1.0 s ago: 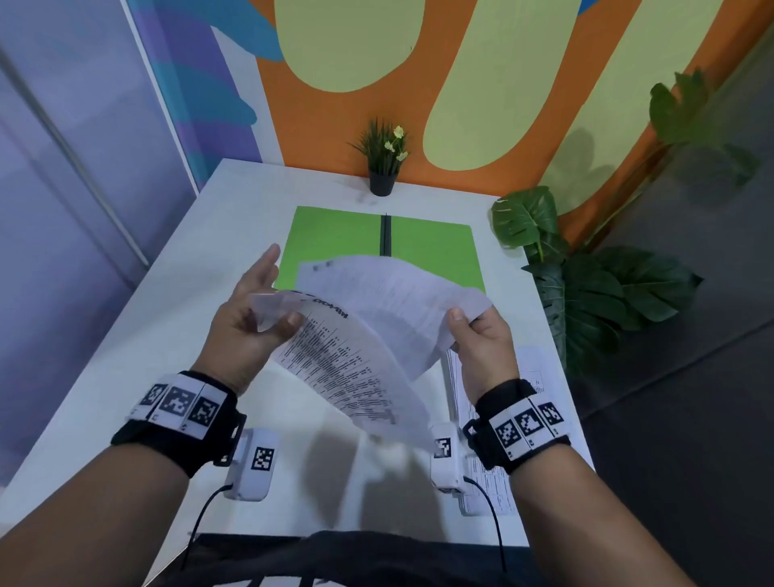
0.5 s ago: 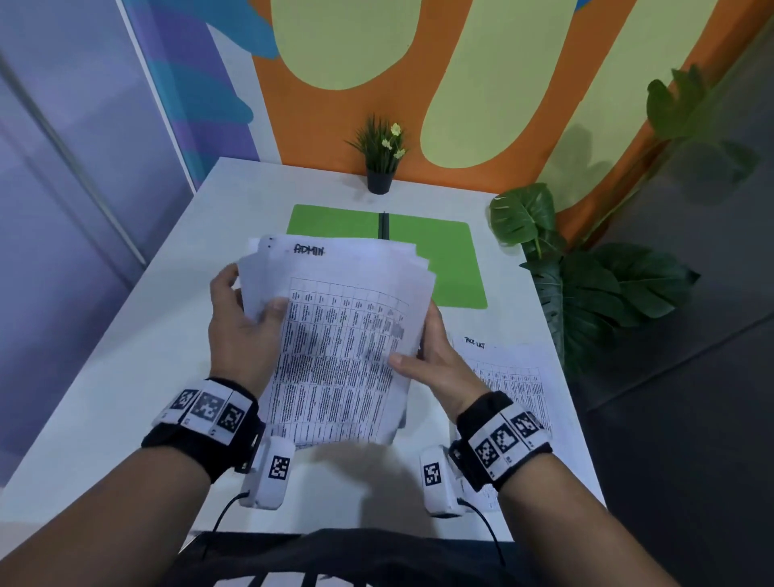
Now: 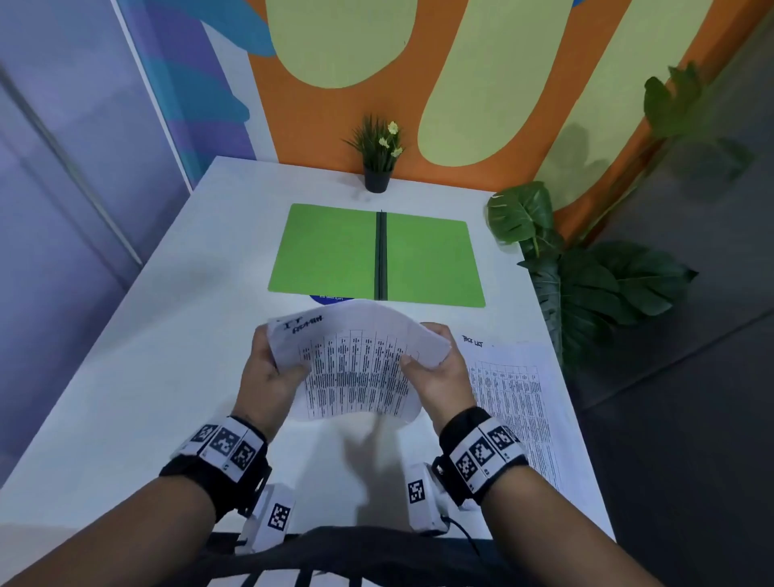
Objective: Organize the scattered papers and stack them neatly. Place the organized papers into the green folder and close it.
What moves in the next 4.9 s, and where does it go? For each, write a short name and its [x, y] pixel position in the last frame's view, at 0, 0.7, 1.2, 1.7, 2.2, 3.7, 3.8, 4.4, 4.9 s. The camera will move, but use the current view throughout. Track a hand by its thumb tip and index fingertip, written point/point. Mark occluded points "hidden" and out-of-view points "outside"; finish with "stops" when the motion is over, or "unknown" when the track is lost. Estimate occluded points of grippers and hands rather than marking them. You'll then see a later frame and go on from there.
printed paper stack headed ADMIN: [357, 361] [366, 362] [367, 417] [371, 400] [377, 347] [370, 342] [363, 337] [359, 290] [326, 264]
second stack of printed papers: [522, 424] [503, 420] hidden hidden hidden hidden hidden hidden hidden
left hand: [303, 365]/[297, 324] [317, 359]/[313, 350] [311, 405]/[299, 402] [319, 391]/[322, 352] [325, 363]/[317, 324] [326, 324]/[327, 308] [317, 309]/[316, 299] [302, 312]/[307, 301] [276, 290]/[282, 282]
right hand: [403, 358]/[412, 336] [535, 447]/[565, 428] [437, 426]/[428, 431] [417, 411]/[425, 395] [431, 357]/[447, 323] [421, 336]/[422, 319] [409, 341]/[407, 327] [410, 294]/[409, 298] [431, 311]/[426, 299]

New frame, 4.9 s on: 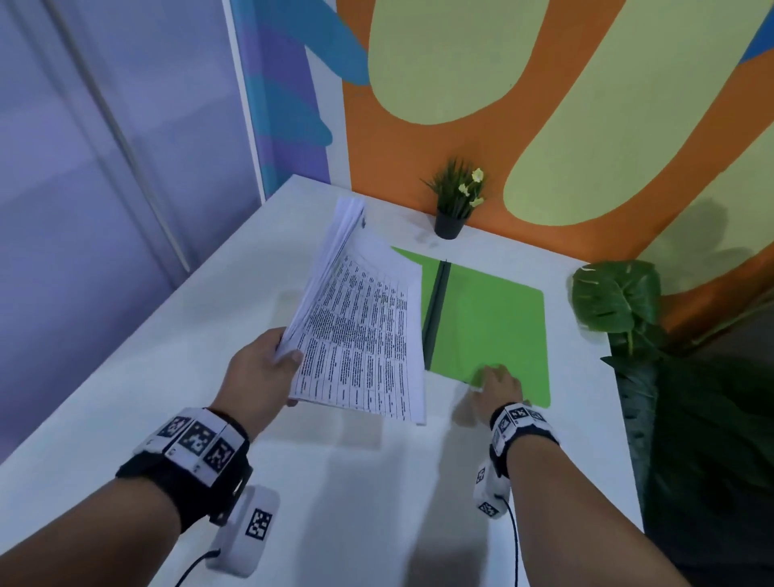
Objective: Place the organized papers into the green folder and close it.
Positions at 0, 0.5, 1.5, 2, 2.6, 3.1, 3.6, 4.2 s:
printed paper stack headed ADMIN: [360, 327] [338, 348] [368, 426] [405, 484] [404, 487] [408, 457] [400, 470] [415, 491]
green folder: [441, 317] [392, 374] [294, 460] [320, 453] [321, 454] [287, 477] [331, 502] [358, 493]
left hand: [295, 347]/[305, 338] [277, 369]/[285, 366] [291, 450]/[296, 440] [190, 449]/[151, 438] [180, 447]/[165, 455] [218, 430]/[251, 362] [314, 446]/[363, 380] [364, 472]/[400, 407]
right hand: [479, 397]/[476, 378] [438, 438]/[441, 423] [417, 470]/[425, 449] [444, 534]/[469, 519] [447, 537]/[466, 520] [457, 491]/[457, 486] [444, 499]/[443, 488] [438, 498]/[456, 481]

